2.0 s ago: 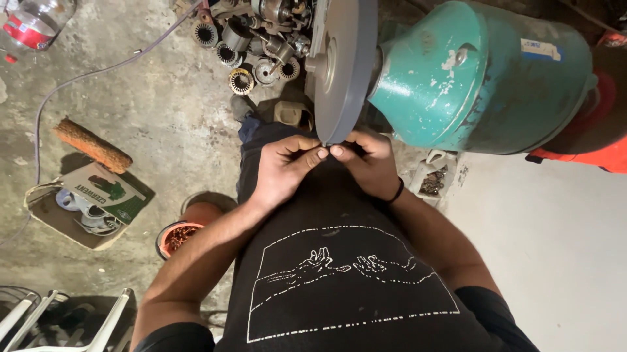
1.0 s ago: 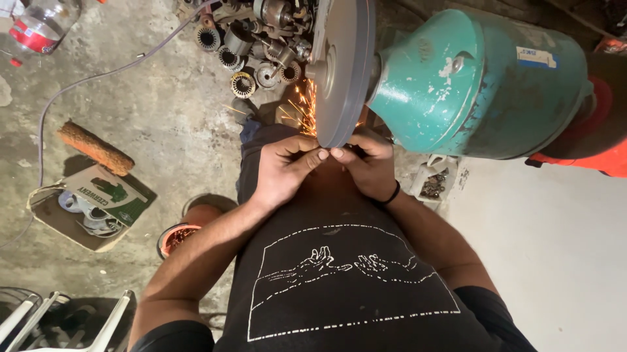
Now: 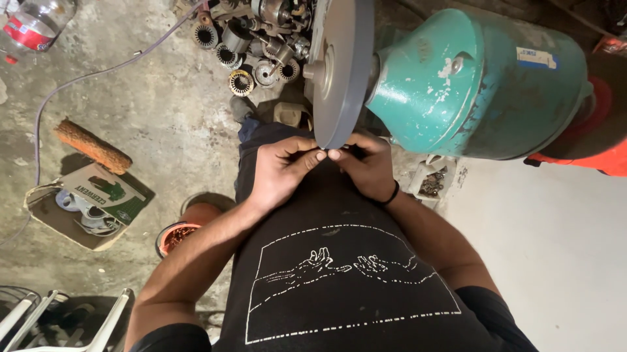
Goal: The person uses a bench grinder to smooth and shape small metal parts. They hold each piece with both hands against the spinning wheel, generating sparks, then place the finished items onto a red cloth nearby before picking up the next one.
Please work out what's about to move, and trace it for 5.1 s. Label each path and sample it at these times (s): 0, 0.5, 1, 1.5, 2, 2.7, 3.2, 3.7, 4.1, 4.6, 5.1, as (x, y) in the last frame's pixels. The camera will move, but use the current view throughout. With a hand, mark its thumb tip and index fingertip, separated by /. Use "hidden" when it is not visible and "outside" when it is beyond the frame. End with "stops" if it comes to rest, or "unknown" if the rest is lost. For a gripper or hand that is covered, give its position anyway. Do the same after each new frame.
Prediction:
left hand: (321, 154)/(321, 146) (321, 152)/(321, 146) (323, 152)/(324, 146) (322, 160)/(324, 148) (321, 159)/(321, 146) (322, 152)/(320, 143) (324, 150)/(324, 144) (324, 149)/(324, 144) (325, 166)/(319, 169) (324, 157)/(322, 151) (324, 153)/(321, 147)
right hand: (332, 152)/(331, 144) (333, 149)/(331, 141) (334, 150)/(333, 144) (332, 153)/(332, 147) (335, 153)/(333, 148) (339, 147)/(333, 140) stops

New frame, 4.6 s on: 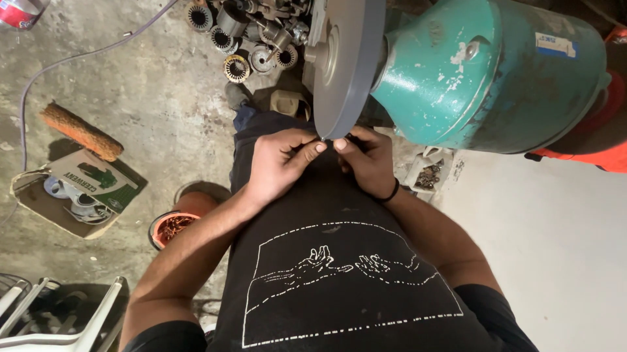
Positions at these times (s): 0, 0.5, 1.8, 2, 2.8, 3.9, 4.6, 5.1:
shiny steel hex bolt: (329, 140) hidden (338, 137) (331, 137) (331, 135) (328, 134) (328, 139) (336, 174)
left hand: (322, 147)/(320, 141) (323, 143)/(319, 137) (319, 153)/(305, 155) (282, 164)/(291, 157) (309, 146)/(304, 132) (317, 135)/(317, 127) (299, 153)/(284, 159) (273, 156)/(259, 158)
right hand: (338, 141)/(332, 133) (339, 138)/(333, 132) (339, 136)/(333, 133) (340, 142)/(337, 137) (338, 140)/(332, 135) (338, 131)/(334, 129) (335, 144)/(332, 136) (338, 177)/(341, 164)

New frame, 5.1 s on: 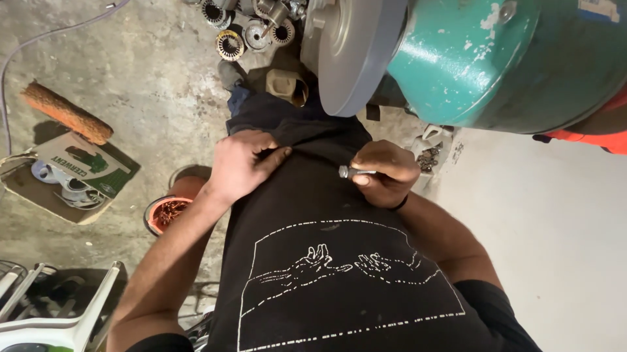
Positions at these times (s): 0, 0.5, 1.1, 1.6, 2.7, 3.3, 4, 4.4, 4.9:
shiny steel hex bolt: (353, 172) (362, 192) (369, 181) (351, 187) (340, 141) (348, 143) (339, 145) (335, 146) (351, 133)
left hand: (286, 152)/(272, 153) (356, 193)/(363, 169) (361, 186)/(365, 172) (345, 188)/(352, 177) (339, 144)/(341, 137) (341, 140)/(344, 136) (345, 139)/(346, 134) (330, 153)/(332, 146) (345, 140)/(347, 137)
right hand: (355, 175)/(359, 162) (367, 188)/(358, 186) (352, 182)/(350, 178) (350, 182)/(352, 171) (356, 141)/(355, 135) (359, 139)/(358, 135) (360, 142)/(365, 136) (340, 161)/(339, 154) (349, 148)/(343, 143)

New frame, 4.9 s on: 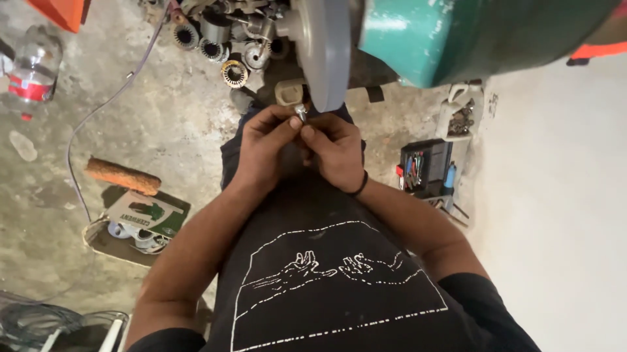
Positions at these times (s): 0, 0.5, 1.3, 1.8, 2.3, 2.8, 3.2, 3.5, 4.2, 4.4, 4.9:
left hand: (294, 122)/(296, 118) (295, 120)/(297, 119) (301, 123)/(304, 120) (298, 127)/(300, 126) (300, 126)/(299, 128) (302, 125)/(303, 125) (300, 126)/(298, 128) (300, 127)/(296, 130) (300, 127)/(298, 128) (299, 126)/(299, 129) (298, 128)/(296, 133)

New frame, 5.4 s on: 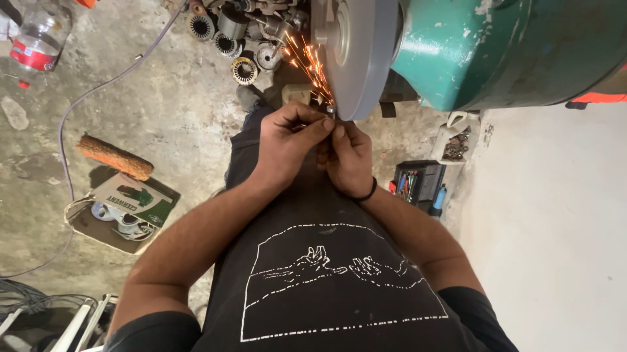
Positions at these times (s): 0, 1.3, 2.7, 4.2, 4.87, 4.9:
shiny steel hex bolt: (330, 111) (330, 115) (331, 118) (311, 202) (322, 176) (320, 160)
left hand: (327, 123)/(324, 124) (326, 126)/(325, 126) (323, 128)/(322, 130) (307, 196)/(314, 175) (319, 175)/(325, 152) (316, 167)/(321, 145)
right hand: (342, 130)/(324, 126) (343, 128)/(332, 144) (339, 134)/(327, 146) (300, 190)/(308, 183) (319, 169)/(321, 164) (321, 160)/(321, 158)

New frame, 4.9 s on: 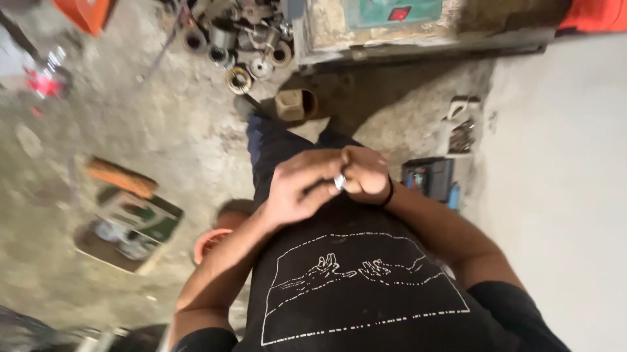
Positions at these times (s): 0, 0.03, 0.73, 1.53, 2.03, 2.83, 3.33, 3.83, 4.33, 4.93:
shiny steel hex bolt: (340, 181) (335, 165) (309, 68) (382, 145) (390, 154) outside hidden hidden hidden hidden
small rusty bolt: hidden hidden hidden hidden hidden hidden hidden outside outside (450, 36)
left hand: (337, 182)/(339, 158) (333, 174)/(334, 151) (265, 185)/(263, 198) (368, 180)/(367, 136) (370, 163)/(368, 148) (342, 75)/(336, 90) (382, 35)/(363, 65) (510, 39)/(487, 46) outside (451, 48)/(438, 37)
right hand: (335, 173)/(336, 168) (336, 164)/(335, 161) (308, 69)/(311, 79) (387, 146)/(395, 130) (409, 159)/(425, 144) outside outside outside outside (461, 43)/(466, 20)

